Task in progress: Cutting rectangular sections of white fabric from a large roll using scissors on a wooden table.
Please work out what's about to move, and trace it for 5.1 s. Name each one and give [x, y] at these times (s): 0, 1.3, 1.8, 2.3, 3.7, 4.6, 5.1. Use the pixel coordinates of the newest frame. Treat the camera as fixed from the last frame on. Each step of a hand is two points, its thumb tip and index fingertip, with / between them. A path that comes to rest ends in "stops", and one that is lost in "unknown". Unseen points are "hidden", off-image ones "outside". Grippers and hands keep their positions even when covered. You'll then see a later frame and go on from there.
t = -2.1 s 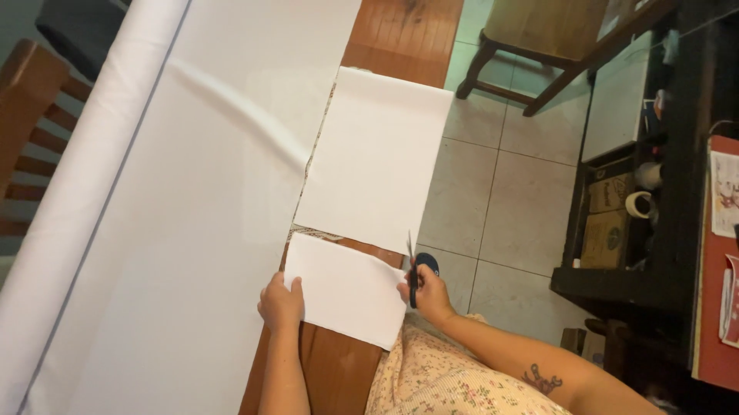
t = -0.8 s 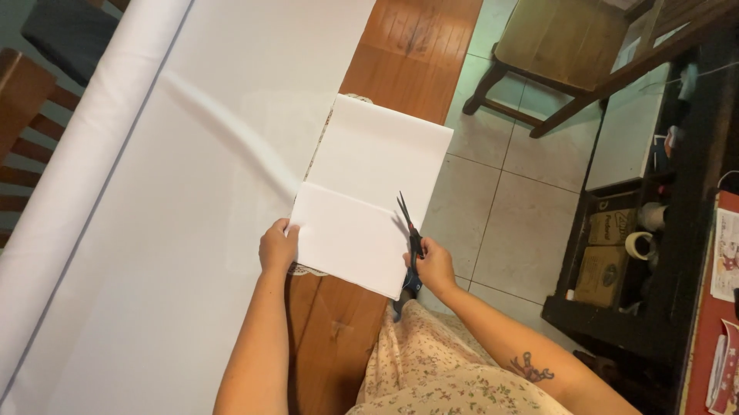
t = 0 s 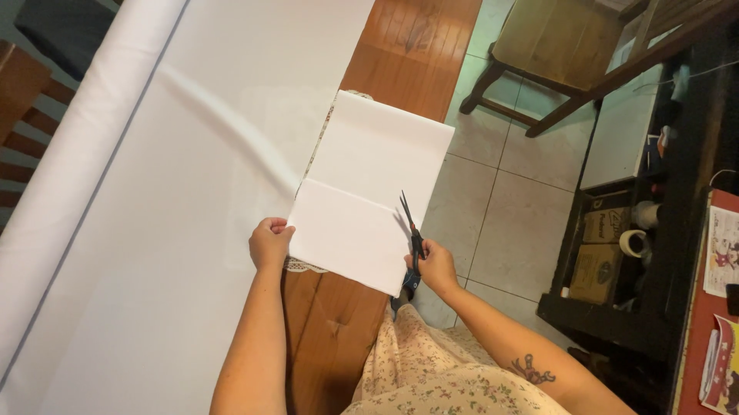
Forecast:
black-handled scissors: [415, 235] [417, 236] [416, 238] [417, 239] [418, 242] [442, 296] [444, 295]
small white fabric rectangle: [350, 236] [349, 236] [350, 236] [349, 237] [353, 239] [334, 286] [327, 289]
larger folded white fabric piece: [379, 151] [379, 151] [379, 151] [379, 151] [383, 153] [363, 201] [362, 205]
left hand: [292, 231]/[285, 226] [290, 230]/[286, 223] [288, 230]/[286, 222] [287, 233]/[284, 223] [302, 234]/[302, 223] [332, 295]/[302, 270] [350, 286]/[322, 275]
right hand: [402, 260]/[415, 258] [402, 260]/[414, 256] [402, 263]/[411, 258] [402, 263]/[413, 259] [402, 265]/[416, 265] [434, 314]/[437, 314] [444, 320]/[457, 317]

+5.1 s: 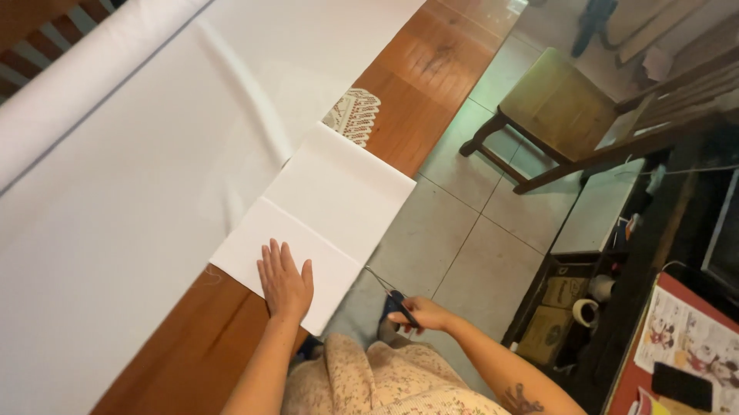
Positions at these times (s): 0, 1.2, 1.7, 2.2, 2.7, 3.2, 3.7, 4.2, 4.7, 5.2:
black-handled scissors: [394, 296] [387, 280] [384, 280] [381, 282] [382, 283] [378, 278] [370, 275] [366, 270] [363, 268] [360, 264]
left hand: [308, 262]/[284, 246] [307, 319]/[307, 304] [337, 267]/[319, 249] [331, 261]/[312, 243] [331, 262]/[311, 242] stops
right hand: [387, 318]/[401, 322] [388, 302]/[402, 303] [384, 303]/[403, 303] [380, 305]/[400, 304] [383, 308]/[405, 308] [376, 303]/[399, 305] [367, 298]/[391, 300] [372, 289]/[384, 295] [370, 288]/[382, 295] [368, 282]/[379, 293]

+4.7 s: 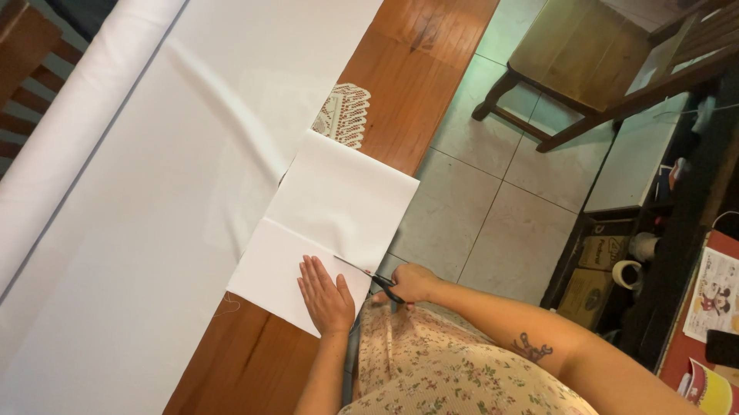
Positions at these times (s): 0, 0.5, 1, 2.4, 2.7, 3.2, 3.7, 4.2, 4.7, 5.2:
black-handled scissors: [374, 278] [370, 275] [362, 272] [346, 265] [345, 265] [343, 264] [344, 266] [339, 265] [334, 262] [326, 258]
left hand: [339, 276]/[313, 258] [338, 276]/[313, 258] [338, 276]/[312, 259] [338, 279]/[320, 266] [364, 293]/[359, 275] [369, 301]/[366, 277] [372, 297]/[364, 269] [370, 293]/[364, 262] [372, 291]/[364, 261] [374, 294]/[364, 271]
right hand: [383, 298]/[397, 304] [380, 293]/[393, 302] [365, 290]/[384, 294] [357, 282]/[368, 291] [341, 286]/[364, 289] [338, 287]/[362, 289] [341, 287]/[363, 291] [332, 287]/[360, 289] [331, 282]/[354, 283] [319, 281]/[347, 284]

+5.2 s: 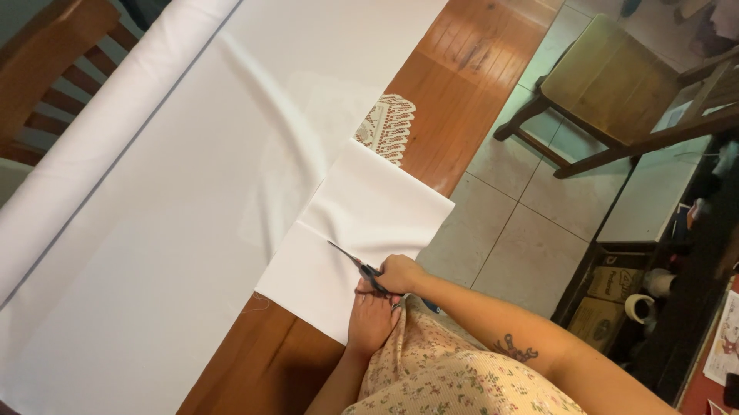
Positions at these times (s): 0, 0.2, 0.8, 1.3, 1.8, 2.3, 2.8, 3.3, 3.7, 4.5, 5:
black-handled scissors: [364, 267] [362, 266] [355, 262] [346, 257] [337, 253] [332, 251] [327, 246] [319, 243] [312, 238] [311, 239] [393, 235]
left hand: [400, 306]/[392, 283] [400, 307]/[391, 286] [399, 305]/[390, 287] [399, 307]/[392, 278] [401, 307]/[392, 276] [401, 307]/[393, 274] [402, 308]/[393, 274] [401, 308]/[394, 274] [402, 310]/[394, 272] [405, 308]/[394, 275] [338, 282]/[312, 258]
right hand: [355, 290]/[382, 296] [356, 288]/[381, 292] [348, 286]/[375, 288] [336, 280]/[368, 284] [328, 274]/[357, 280] [328, 272]/[357, 275] [319, 266]/[346, 272] [312, 264]/[335, 270] [304, 260]/[329, 264] [302, 263]/[335, 266] [387, 257]/[410, 262]

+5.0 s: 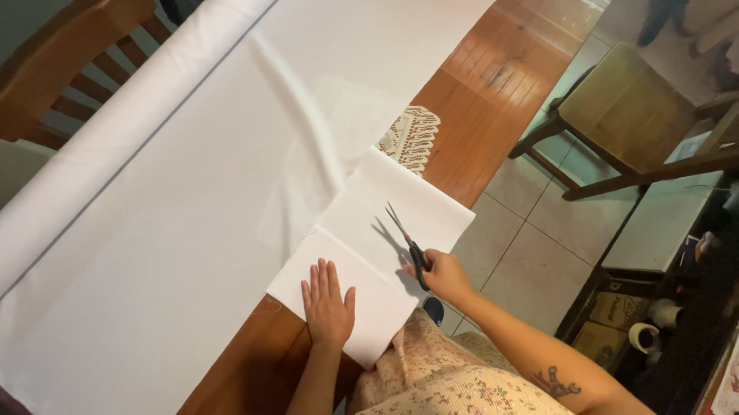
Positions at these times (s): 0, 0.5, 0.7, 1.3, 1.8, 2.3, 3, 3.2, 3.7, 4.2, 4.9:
black-handled scissors: [412, 246] [422, 297] [414, 300] [410, 300] [386, 259] [376, 272] [437, 230] [429, 238] [428, 250] [429, 254] [425, 257]
small white fabric rectangle: [343, 296] [356, 301] [362, 304] [260, 259] [203, 257] [206, 255] [350, 238] [369, 237] [380, 239] stops
larger folded white fabric piece: [395, 217] [395, 217] [395, 217] [395, 217] [395, 217] [387, 225] [415, 203] stops
small white fabric rectangle: hidden hidden hidden [206, 225] hidden hidden [214, 256] stops
left hand: [353, 288]/[329, 262] [305, 274]/[290, 259] [307, 275]/[289, 265] [204, 258]/[196, 249] [254, 260]/[245, 248] [277, 252]/[272, 248] [383, 266]/[387, 255] [393, 292]/[391, 294] [320, 230]/[309, 216] [317, 226]/[312, 226] [316, 234]/[311, 230]
right hand: [405, 267]/[428, 274] [413, 317]/[428, 314] [402, 319]/[419, 316] [400, 319]/[408, 316] [390, 272]/[398, 264] [381, 285]/[389, 273] [411, 243]/[420, 241] [408, 255]/[427, 254] [414, 273]/[430, 276] [414, 275]/[428, 278] [422, 283]/[431, 283]

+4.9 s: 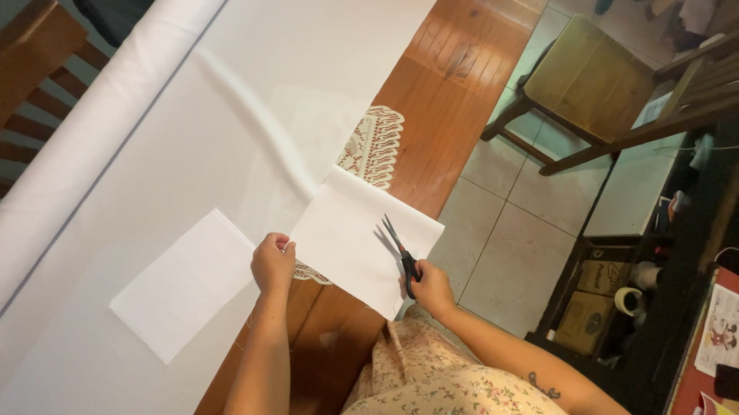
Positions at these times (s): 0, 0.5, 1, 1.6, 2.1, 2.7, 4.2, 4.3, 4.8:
black-handled scissors: [405, 256] [406, 256] [406, 255] [404, 255] [467, 278] [472, 296] [446, 289] [443, 289] [438, 285]
small white fabric rectangle: [358, 244] [357, 247] [356, 247] [357, 248] [364, 263] stops
left hand: [291, 247]/[287, 244] [290, 244]/[286, 244] [289, 244]/[286, 243] [289, 245]/[285, 243] [322, 248]/[312, 234] [377, 260]/[350, 240] [378, 268]/[351, 246] stops
right hand: [405, 282]/[414, 281] [408, 281]/[416, 281] [406, 280]/[415, 280] [408, 279]/[416, 281] [460, 301]/[469, 295] [469, 319]/[478, 317] [454, 313]/[470, 316] [447, 314]/[468, 315] [447, 304]/[459, 310]

